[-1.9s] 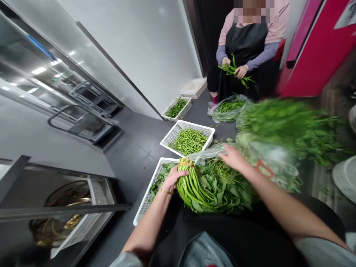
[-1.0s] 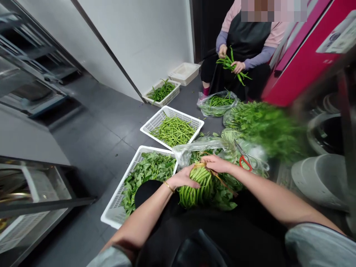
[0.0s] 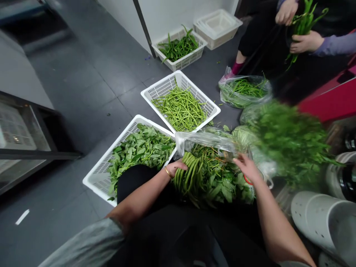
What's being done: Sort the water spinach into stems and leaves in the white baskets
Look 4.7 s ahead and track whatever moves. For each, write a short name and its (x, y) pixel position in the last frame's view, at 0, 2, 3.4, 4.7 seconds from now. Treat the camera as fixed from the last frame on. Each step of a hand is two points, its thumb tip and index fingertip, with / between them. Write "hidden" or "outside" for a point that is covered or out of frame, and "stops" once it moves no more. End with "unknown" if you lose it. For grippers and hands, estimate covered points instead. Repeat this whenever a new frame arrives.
bunch of water spinach: (200, 179) (197, 156) (207, 162) (199, 215)
left hand: (187, 170)/(197, 162) (198, 146)/(202, 130) unknown
right hand: (232, 162)/(232, 155) (196, 151)/(196, 148) (213, 157)/(211, 151) (261, 202)/(260, 196)

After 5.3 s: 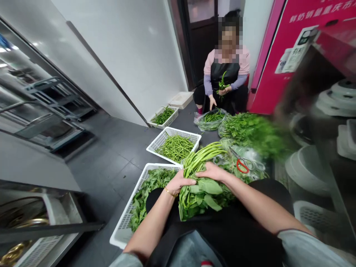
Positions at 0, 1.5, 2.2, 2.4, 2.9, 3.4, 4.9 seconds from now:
bunch of water spinach: (201, 182) (195, 178) (192, 169) (192, 173) (187, 174) (186, 175) (187, 178)
left hand: (196, 182)/(199, 171) (193, 185)/(192, 175) (189, 185)/(193, 176) (190, 185)/(194, 170) (179, 173)/(181, 174) (180, 174)/(180, 181) (178, 182)/(183, 174)
right hand: (198, 174)/(197, 169) (199, 167)/(199, 165) (206, 170)/(204, 156) (200, 161)/(204, 163) (208, 158)/(209, 159) (215, 146)/(216, 149) (218, 141)/(215, 148)

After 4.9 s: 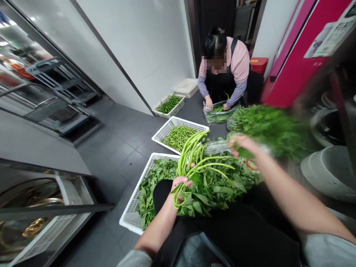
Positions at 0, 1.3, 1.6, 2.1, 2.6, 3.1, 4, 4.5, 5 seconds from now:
bunch of water spinach: (197, 174) (198, 166) (200, 156) (200, 163) (204, 181) (197, 180) (195, 175) (194, 180) (194, 180)
left hand: (188, 179)/(193, 170) (199, 152)/(198, 151) (179, 148)/(176, 152) (184, 149)/(182, 155) (189, 160)/(186, 163) (191, 164)/(186, 168) (178, 159)/(175, 163) (181, 167)/(179, 165) (182, 165)/(181, 164)
right hand: (234, 137)/(229, 144) (198, 174)/(193, 164) (245, 147)/(243, 136) (214, 160)/(208, 158) (220, 171)/(219, 175) (227, 145)/(224, 151) (226, 178)/(228, 177) (226, 164)/(228, 170) (210, 173)/(213, 172)

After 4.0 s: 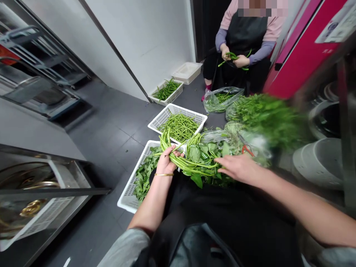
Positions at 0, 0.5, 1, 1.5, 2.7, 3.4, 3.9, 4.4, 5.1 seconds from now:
bunch of water spinach: (192, 162) (191, 167) (191, 166) (190, 162) (184, 164) (179, 159) (189, 169) (184, 168) (183, 169)
left hand: (175, 146)/(172, 150) (178, 154)/(176, 152) (179, 151)/(178, 151) (189, 150)/(187, 151) (183, 154)/(180, 153) (162, 150)/(160, 151) (175, 157)/(175, 158) (161, 152)/(162, 153) (165, 153)/(163, 157)
right hand: (222, 165)/(224, 164) (224, 152)/(226, 158) (207, 160)/(210, 159) (237, 126)/(235, 134) (198, 169)/(201, 171) (196, 163)/(199, 162) (208, 149)/(206, 146) (233, 163)/(230, 162) (214, 178)/(219, 182)

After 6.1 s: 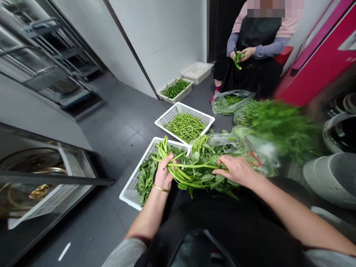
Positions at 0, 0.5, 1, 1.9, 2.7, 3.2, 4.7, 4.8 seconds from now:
bunch of water spinach: (189, 169) (191, 168) (191, 172) (181, 165) (182, 164) (191, 164) (187, 165) (187, 165)
left hand: (175, 156)/(172, 158) (179, 154)/(175, 158) (185, 159)/(183, 159) (162, 148)/(160, 152) (167, 150)/(164, 152) unknown
right hand: (213, 169)/(217, 165) (259, 146)/(256, 155) (208, 173)/(214, 177) (230, 166)/(226, 162) (217, 177)/(220, 177) (220, 162)/(216, 159) (207, 162)/(210, 161) (207, 163)/(211, 161)

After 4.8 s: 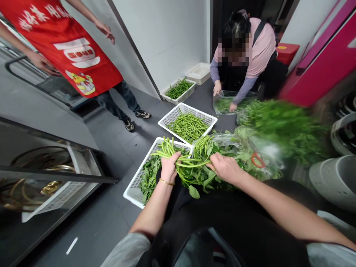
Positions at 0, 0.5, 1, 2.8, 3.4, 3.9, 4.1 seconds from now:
bunch of water spinach: (188, 165) (189, 164) (188, 163) (177, 159) (197, 160) (208, 169) (206, 166)
left hand: (181, 151)/(178, 154) (183, 151)/(181, 154) (182, 153)/(180, 157) (169, 147)/(172, 151) (188, 148)/(191, 149) (202, 153)/(196, 156) (201, 154)/(198, 153)
right hand: (208, 163)/(213, 161) (238, 158)/(239, 163) (209, 164)/(210, 169) unknown

